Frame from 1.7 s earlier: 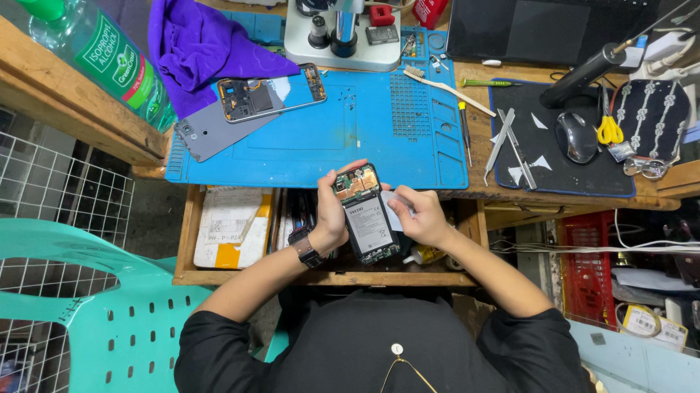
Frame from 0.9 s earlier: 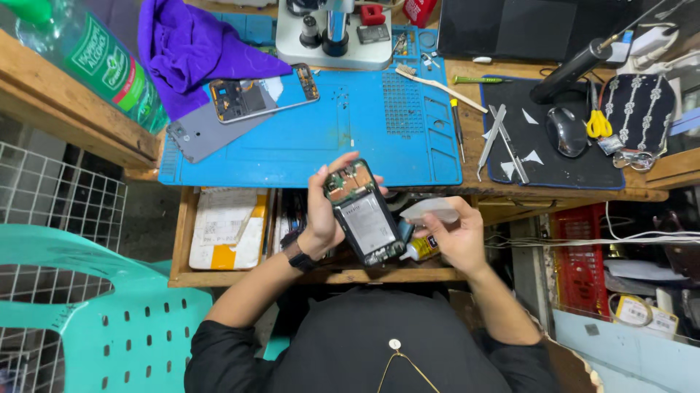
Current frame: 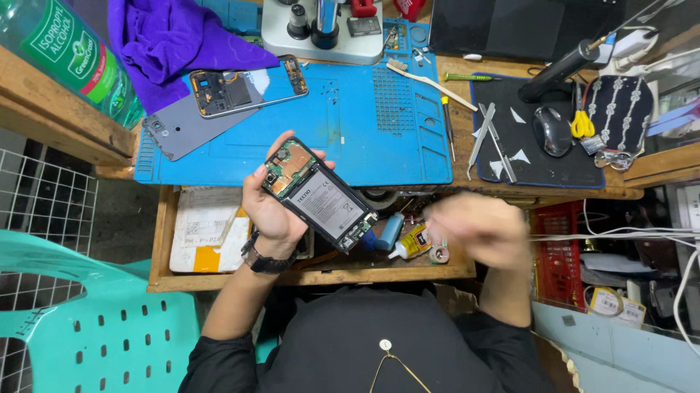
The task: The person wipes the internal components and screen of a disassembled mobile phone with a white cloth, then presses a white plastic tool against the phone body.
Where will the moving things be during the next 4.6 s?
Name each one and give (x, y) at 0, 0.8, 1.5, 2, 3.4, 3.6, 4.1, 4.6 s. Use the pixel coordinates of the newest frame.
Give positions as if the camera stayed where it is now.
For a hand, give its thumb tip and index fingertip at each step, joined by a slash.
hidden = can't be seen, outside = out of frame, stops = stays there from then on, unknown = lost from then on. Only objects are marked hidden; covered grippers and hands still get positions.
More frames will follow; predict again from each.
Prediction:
opened Tecno phone with exposed battery: (319, 195) (316, 193) (326, 197) (331, 198) (348, 159) (342, 167) (342, 168) (336, 167)
thin white plastic pry card: hidden (419, 222) (400, 203) (389, 204) (400, 178) (393, 184) (388, 191) (380, 184)
left hand: (262, 167)/(293, 132) (260, 166)/(295, 139) (287, 174)/(312, 146) (301, 173)/(319, 149) (361, 160)/(378, 130) (347, 152)/(360, 130) (343, 146)/(369, 150) (320, 136)/(368, 153)
right hand: (459, 236)/(444, 225) (407, 221)/(385, 223) (390, 198)/(391, 178) (382, 200)/(380, 183) (393, 174)/(397, 173) (384, 178)/(388, 177) (376, 185)/(378, 184) (369, 177)/(371, 177)

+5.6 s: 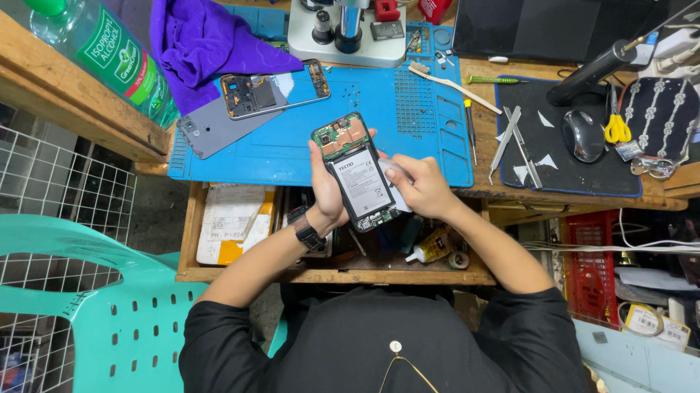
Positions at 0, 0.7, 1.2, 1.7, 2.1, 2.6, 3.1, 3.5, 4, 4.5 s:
opened Tecno phone with exposed battery: (355, 172) (360, 184) (361, 183) (361, 181) (365, 181) (364, 185) (358, 187) (365, 191) (360, 185) (359, 184)
thin white plastic pry card: (396, 186) (392, 188) (393, 188) (392, 183) (398, 187) (404, 201) (399, 198) (398, 199) (394, 193) (394, 190)
left hand: (306, 140)/(373, 132) (315, 134)/(365, 124) (321, 136)/(365, 123) (319, 134)/(365, 123) (326, 134)/(371, 124) (323, 133)/(370, 124) (331, 159)/(367, 133) (344, 169)/(378, 165) (344, 155)/(375, 158) (361, 156)/(372, 135)
right hand: (387, 170)/(395, 179) (391, 177)/(398, 190) (392, 184)/(398, 194) (391, 175)/(398, 187) (396, 182)/(401, 194) (400, 199)/(400, 201) (399, 192)/(401, 197) (400, 195)/(405, 199) (399, 190)/(402, 196) (396, 185)/(400, 190)

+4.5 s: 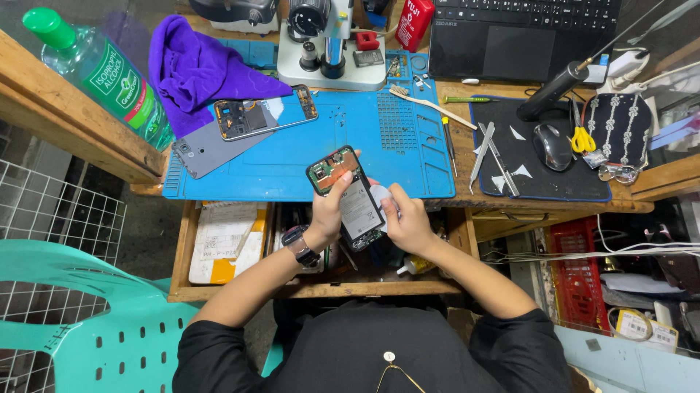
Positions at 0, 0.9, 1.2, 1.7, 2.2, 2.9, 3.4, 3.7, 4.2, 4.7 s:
thin white plastic pry card: (382, 203) (380, 202) (380, 201) (377, 197) (380, 196) (383, 193) stops
right hand: (383, 198)/(387, 203) (381, 197)/(387, 203) (382, 197)/(387, 205) (378, 192)/(385, 200) (380, 191)/(387, 200) (383, 189)/(391, 197) (383, 187)/(390, 195) (380, 183)/(387, 187) (383, 187)/(391, 196) (377, 180)/(385, 185)

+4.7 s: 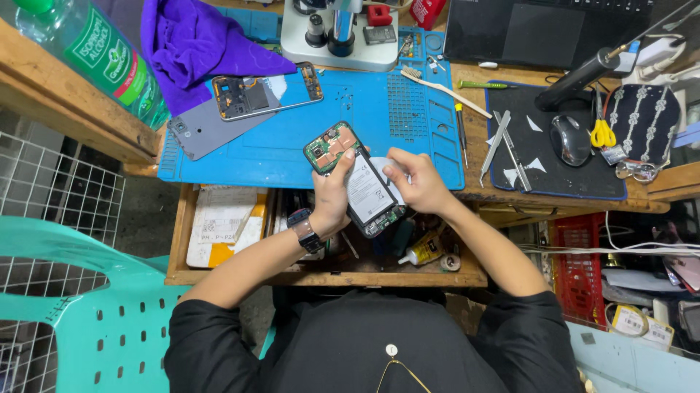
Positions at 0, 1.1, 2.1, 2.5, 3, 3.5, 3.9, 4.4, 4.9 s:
opened Tecno phone with exposed battery: (355, 180) (355, 182) (367, 204) (342, 194) (338, 224) (356, 216) stops
thin white plastic pry card: (388, 177) (399, 186) (402, 213) (392, 189) (375, 181) (382, 190) (388, 195) (389, 199) (393, 202)
left hand: (350, 152)/(355, 147) (336, 141)/(370, 146) (358, 152)/(389, 173) (313, 203)/(352, 164) (325, 267)/(302, 201) (350, 248)/(336, 194) (354, 251)/(339, 188) (353, 241)/(351, 174) (344, 239)/(359, 182)
right hand: (384, 168)/(392, 175) (383, 216)/(391, 164) (407, 239)/(409, 228) (392, 232)/(402, 190) (355, 244)/(373, 194) (360, 245)/(382, 202) (357, 244)/(390, 207) (358, 246)/(392, 211) (356, 246)/(392, 213)

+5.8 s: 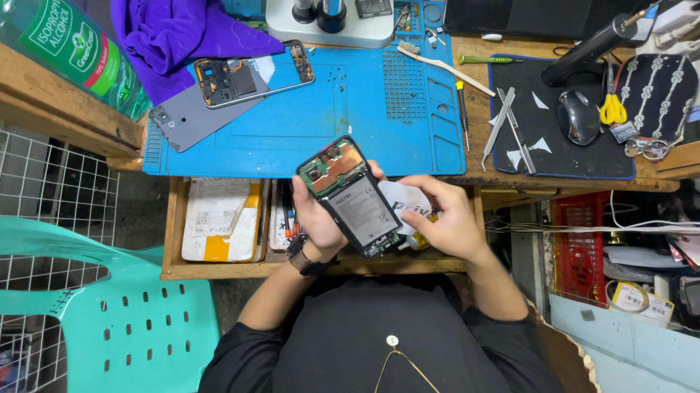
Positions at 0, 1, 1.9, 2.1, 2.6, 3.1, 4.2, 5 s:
opened Tecno phone with exposed battery: (352, 198) (328, 183) (325, 208) (328, 213) (332, 214) (328, 205) (346, 192) (346, 185)
thin white plastic pry card: (406, 205) (436, 223) (392, 241) (390, 239) (391, 234) (389, 238) (438, 135) (436, 135)
left hand: (289, 176)/(358, 153) (248, 188)/(312, 130) (259, 265)/(306, 178) (269, 281)/(302, 189) (283, 284)/(301, 190) (281, 273)/(296, 174) (279, 163)/(333, 154) (280, 170)/(325, 147)
right hand: (400, 213)/(400, 188) (436, 213)/(428, 195) (387, 229)/(384, 227) (386, 228)/(384, 228) (388, 221)/(380, 220) (380, 220)/(381, 225) (440, 115)/(445, 97) (392, 210)/(385, 204)

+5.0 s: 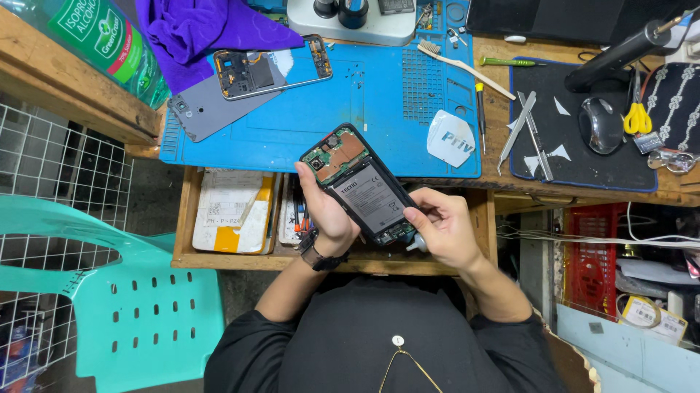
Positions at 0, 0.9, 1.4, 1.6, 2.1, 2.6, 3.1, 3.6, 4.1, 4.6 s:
opened Tecno phone with exposed battery: (360, 184) (389, 178) (391, 178) (389, 176) (402, 170) (401, 171) (398, 169) (402, 171) (416, 166) (419, 159)
left hand: (296, 165)/(342, 145) (387, 192)/(388, 155) (388, 190)/(391, 161) (387, 193)/(391, 153) (411, 222)/(383, 132) (405, 222)/(382, 130) (407, 220)/(381, 127) (405, 222)/(388, 139) (399, 211)/(377, 129) (391, 211)/(388, 136)
right hand: (405, 212)/(398, 206) (419, 203)/(414, 204) (424, 204)/(416, 205) (427, 218)/(416, 208) (413, 220)/(413, 200) (406, 229)/(409, 207) (407, 228)/(409, 205) (402, 227)/(408, 208) (431, 220)/(426, 199) (439, 207)/(432, 188)

